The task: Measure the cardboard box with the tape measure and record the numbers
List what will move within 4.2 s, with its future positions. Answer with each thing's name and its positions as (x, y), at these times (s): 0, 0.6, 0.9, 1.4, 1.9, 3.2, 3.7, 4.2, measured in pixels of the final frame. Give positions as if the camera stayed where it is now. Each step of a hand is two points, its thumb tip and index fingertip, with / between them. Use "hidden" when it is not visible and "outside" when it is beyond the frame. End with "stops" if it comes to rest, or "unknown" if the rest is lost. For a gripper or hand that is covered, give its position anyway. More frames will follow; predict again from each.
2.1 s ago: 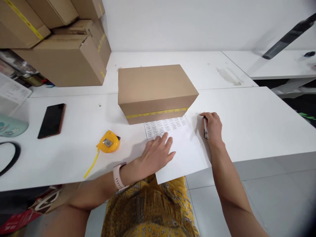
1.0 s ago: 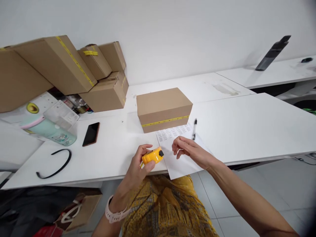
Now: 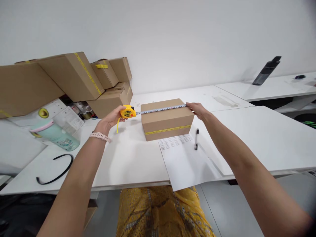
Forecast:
yellow tape measure: (128, 113) (131, 113) (131, 113) (131, 113) (131, 113) (176, 145) (177, 131) (180, 132)
left hand: (128, 108)/(131, 109) (130, 108)/(134, 110) (130, 108)/(134, 111) (130, 108)/(135, 110) (130, 108)/(135, 111) (185, 143)/(178, 140) (184, 126)/(181, 129) (184, 126)/(180, 129)

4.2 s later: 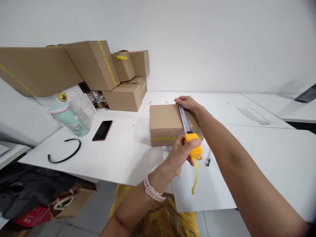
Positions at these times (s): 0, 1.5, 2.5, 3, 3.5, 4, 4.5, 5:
yellow tape measure: (194, 145) (174, 144) (172, 149) (170, 180) (172, 233) (162, 202) (128, 156) (126, 155)
cardboard box with yellow tape stripe: (173, 124) (174, 109) (174, 110) (176, 121) (172, 121) stops
black and white pen: (208, 159) (208, 159) (208, 159) (208, 159) (208, 159) (208, 159) (215, 154) (241, 160)
left hand: (203, 142)/(195, 141) (181, 147)/(178, 140) (177, 155)/(174, 143) (175, 201)/(173, 168) outside/(181, 214) (161, 219)/(157, 175) (130, 160)/(127, 147) (209, 189)/(202, 166)
right hand: (177, 99)/(178, 102) (192, 94)/(190, 96) (191, 96)/(181, 94) (183, 113)/(185, 107) (215, 147)/(209, 144) (200, 171)/(199, 170) (213, 150)/(212, 147) (244, 147)/(225, 150)

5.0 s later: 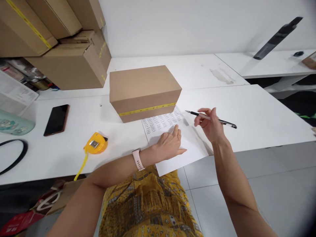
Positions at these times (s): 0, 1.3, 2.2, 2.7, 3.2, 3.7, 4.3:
black and white pen: (211, 119) (192, 117) stops
right hand: (214, 106)/(198, 113) (175, 121)/(180, 124) stops

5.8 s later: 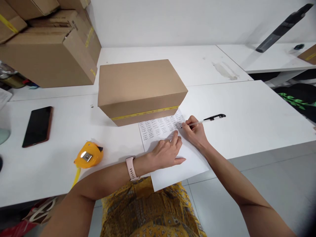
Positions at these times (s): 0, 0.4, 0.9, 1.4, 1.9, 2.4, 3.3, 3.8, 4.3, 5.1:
yellow tape measure: (89, 155) (89, 155) (89, 155) (99, 157) (147, 181) (52, 98) (59, 84) (59, 85) (55, 86) (160, 128)
black and white pen: (203, 120) (218, 125) (198, 142) stops
left hand: (184, 159)/(178, 138) (184, 159)/(179, 138) (141, 148)/(138, 138) (113, 157)/(106, 140) (156, 190)/(156, 146) (66, 97)/(77, 78) (66, 77)/(79, 74) (65, 77)/(78, 77) (64, 78)/(72, 78) (165, 113)/(166, 123)
right hand: (182, 124)/(188, 127) (195, 114)/(197, 117) (205, 121)/(200, 108) (195, 129)/(189, 124) (156, 156)/(157, 155) (185, 59)/(193, 63) (169, 73)/(171, 79) (170, 73)/(173, 80) (172, 69)/(179, 75) (140, 61)/(145, 66)

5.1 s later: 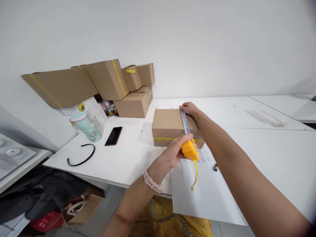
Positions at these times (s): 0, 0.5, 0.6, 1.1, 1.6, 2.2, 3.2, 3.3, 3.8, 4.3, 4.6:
yellow tape measure: (190, 149) (195, 151) (193, 153) (150, 150) (148, 123) (184, 151) (186, 158) (186, 158) (181, 167) (174, 189) (179, 206)
cardboard box with yellow tape stripe: (176, 127) (176, 127) (176, 127) (176, 127) (181, 116) (179, 114) (179, 115) (179, 115) (178, 116) (176, 125) (176, 125)
left hand: (194, 134)/(194, 142) (199, 137)/(199, 145) (198, 136)/(198, 145) (154, 145)/(151, 142) (151, 115)/(151, 118) (192, 144)/(186, 145) (195, 155)/(188, 151) (195, 155)/(188, 151) (189, 171)/(184, 161) (182, 201)/(179, 182) (184, 230)/(185, 202)

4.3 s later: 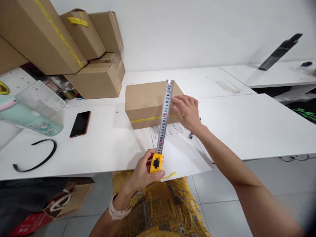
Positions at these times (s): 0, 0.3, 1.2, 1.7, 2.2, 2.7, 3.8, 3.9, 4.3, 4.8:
yellow tape measure: (157, 165) (161, 181) (122, 143) (119, 144) stops
black and white pen: (191, 135) (191, 133) (192, 129) (219, 123) (210, 123) stops
left hand: (164, 173)/(161, 157) (167, 194)/(167, 172) (126, 145)/(122, 134) (179, 152)/(179, 147) (195, 156)/(188, 140) stops
right hand: (176, 106)/(171, 100) (212, 105)/(198, 108) (202, 125)/(194, 124) (202, 123)/(203, 124) (189, 123)/(194, 126) (189, 126)/(194, 129) stops

